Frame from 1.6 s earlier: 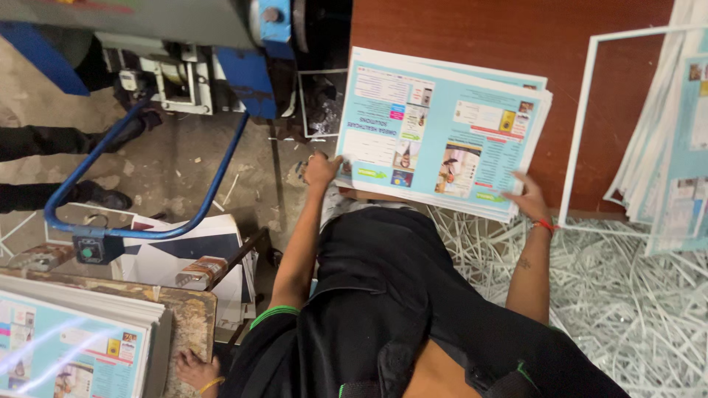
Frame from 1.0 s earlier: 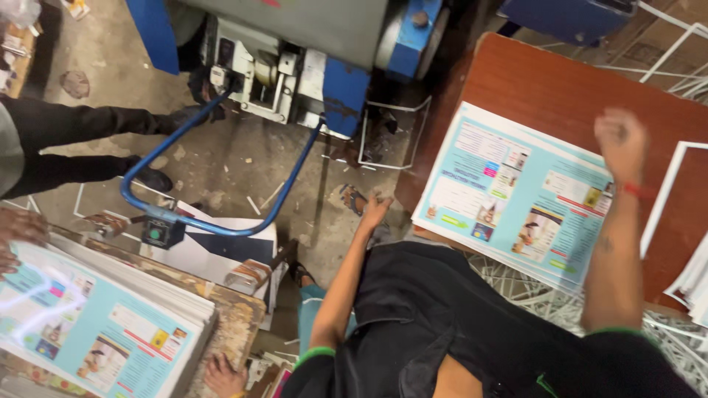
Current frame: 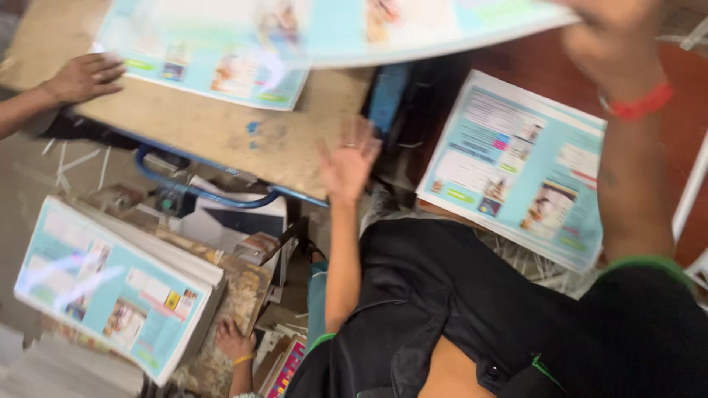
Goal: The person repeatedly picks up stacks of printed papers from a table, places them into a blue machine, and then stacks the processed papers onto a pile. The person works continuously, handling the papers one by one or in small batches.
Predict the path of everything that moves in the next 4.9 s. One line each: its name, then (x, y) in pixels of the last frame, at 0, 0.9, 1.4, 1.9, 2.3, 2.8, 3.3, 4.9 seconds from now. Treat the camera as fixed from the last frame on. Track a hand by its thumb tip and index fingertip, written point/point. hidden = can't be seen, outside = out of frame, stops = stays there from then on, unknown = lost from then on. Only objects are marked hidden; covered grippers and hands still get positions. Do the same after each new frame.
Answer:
light blue printed sheet: (199, 66) hidden hidden hidden hidden (579, 168) (571, 178) (583, 190)
left hand: (322, 140)/(348, 118) (460, 163)/(448, 154) (401, 173)/(407, 175) (385, 166)/(401, 161) (353, 139)/(390, 132) (449, 156)/(453, 153) (470, 153)/(456, 134) (335, 160)/(361, 137)

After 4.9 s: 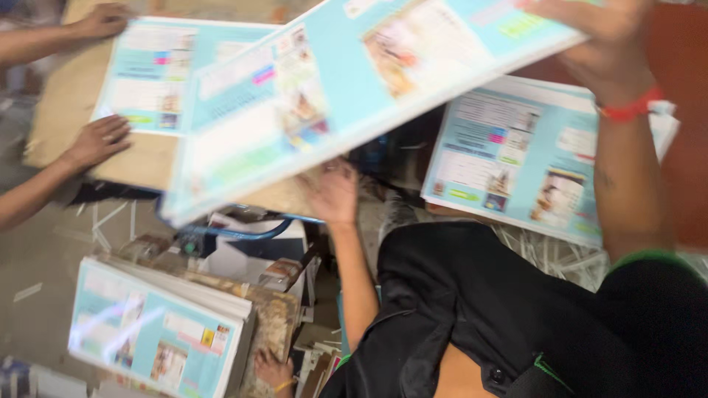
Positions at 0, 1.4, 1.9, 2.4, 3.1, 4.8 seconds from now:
light blue printed sheet: (183, 72) hidden outside (346, 45) (541, 146) (486, 148)
light blue printed sheet: (153, 329) (153, 329) (153, 329) (153, 329) hidden (267, 43)
left hand: (301, 173)/(318, 148) (376, 175)/(366, 166) (370, 169)/(367, 163) (291, 146)/(318, 123) (424, 149)/(416, 140) (253, 151)/(278, 117)

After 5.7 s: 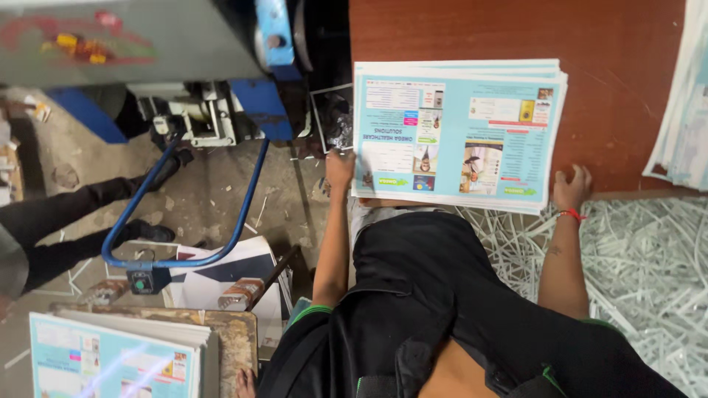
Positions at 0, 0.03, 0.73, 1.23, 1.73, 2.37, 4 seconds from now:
light blue printed sheet: (454, 138) (458, 137) (473, 129) (480, 128) stops
left hand: (364, 155)/(347, 150) (370, 156)/(350, 151) (390, 168)/(362, 156) (392, 171)/(364, 159) (393, 171)/(364, 158) (317, 177)/(310, 187) (188, 166)/(203, 132)
right hand: (548, 164)/(565, 156) (546, 163)/(570, 156) (529, 151)/(536, 157) (515, 154)/(525, 153) (522, 149)/(523, 153) (420, 155)/(435, 158) unknown

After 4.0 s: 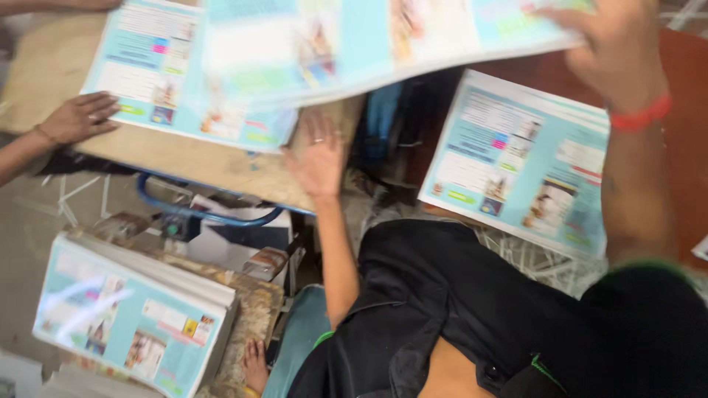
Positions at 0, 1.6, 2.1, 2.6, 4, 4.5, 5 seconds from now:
light blue printed sheet: (177, 77) hidden (236, 4) (422, 111) (542, 192) stops
light blue printed sheet: (127, 318) (127, 318) (127, 318) (127, 318) hidden (241, 7) (391, 79)
left hand: (282, 146)/(308, 115) (366, 188)/(373, 188) (389, 185)/(404, 179) (322, 159)/(333, 143) (375, 191)/(375, 192) (381, 196)/(391, 202) (312, 167)/(336, 147)

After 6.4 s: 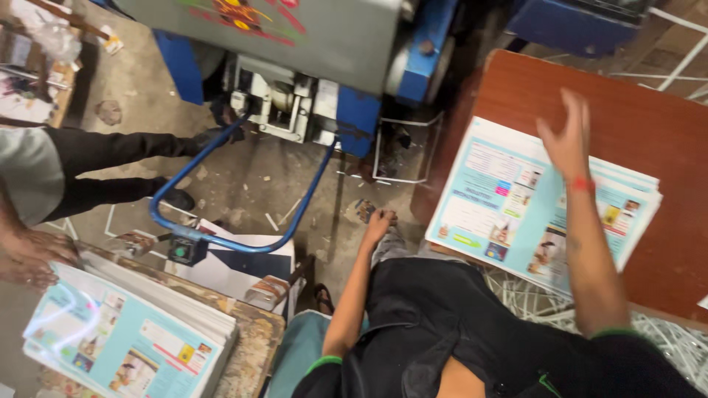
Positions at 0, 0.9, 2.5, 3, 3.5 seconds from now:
light blue printed sheet: hidden (322, 27) (553, 209) stops
light blue printed sheet: (124, 337) (124, 337) hidden (262, 26) hidden
left hand: (395, 207)/(397, 206) (337, 166)/(361, 155) (391, 197)/(386, 191) (404, 202)/(415, 194) (329, 272)/(316, 247)
right hand: (539, 124)/(563, 94) (474, 44)/(464, 44) (546, 89)/(557, 70) (333, 38)/(323, 27) unknown

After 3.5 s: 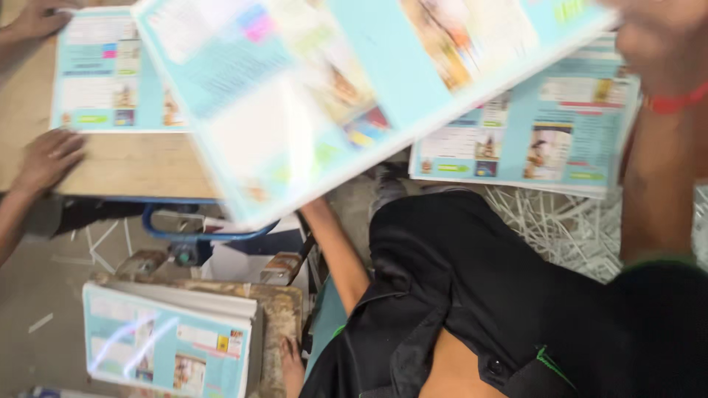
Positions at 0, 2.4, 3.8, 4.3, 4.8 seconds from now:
light blue printed sheet: (116, 72) (310, 67) (495, 129) stops
light blue printed sheet: (166, 345) (166, 345) hidden outside (232, 24)
left hand: (316, 255)/(298, 233) (272, 148)/(295, 118) (387, 152)/(391, 147) (330, 159)/(344, 145) (256, 150)/(268, 118)

